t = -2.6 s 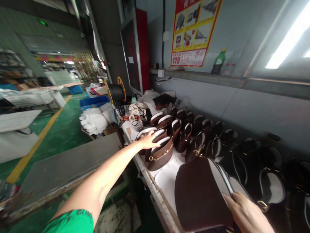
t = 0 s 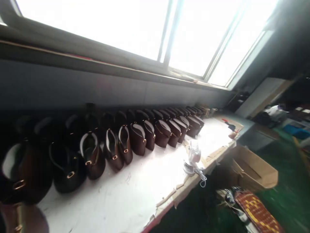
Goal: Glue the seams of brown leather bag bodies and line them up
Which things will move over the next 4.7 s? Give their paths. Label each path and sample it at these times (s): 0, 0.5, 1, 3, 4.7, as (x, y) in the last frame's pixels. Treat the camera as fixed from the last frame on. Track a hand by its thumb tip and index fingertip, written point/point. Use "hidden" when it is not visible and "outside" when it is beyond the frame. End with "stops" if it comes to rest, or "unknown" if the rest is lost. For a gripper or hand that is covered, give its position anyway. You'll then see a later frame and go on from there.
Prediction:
pair of brown leather bag bodies: (182, 129) (182, 129) (182, 129) (196, 120) (77, 219)
pair of brown leather bag bodies: (195, 126) (195, 126) (195, 126) hidden (152, 180)

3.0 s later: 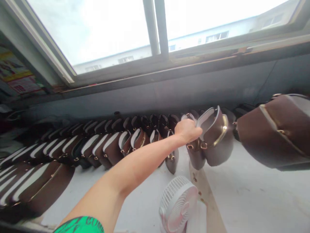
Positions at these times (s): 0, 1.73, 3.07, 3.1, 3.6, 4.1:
pair of brown leather bag bodies: (209, 139) (58, 191) (53, 187) stops
pair of brown leather bag bodies: hidden (92, 199) (83, 194) stops
pair of brown leather bag bodies: (169, 155) hidden (163, 152) (166, 152) (174, 150) (167, 151)
left hand: (195, 130)/(192, 133) (50, 188)/(47, 193) unknown

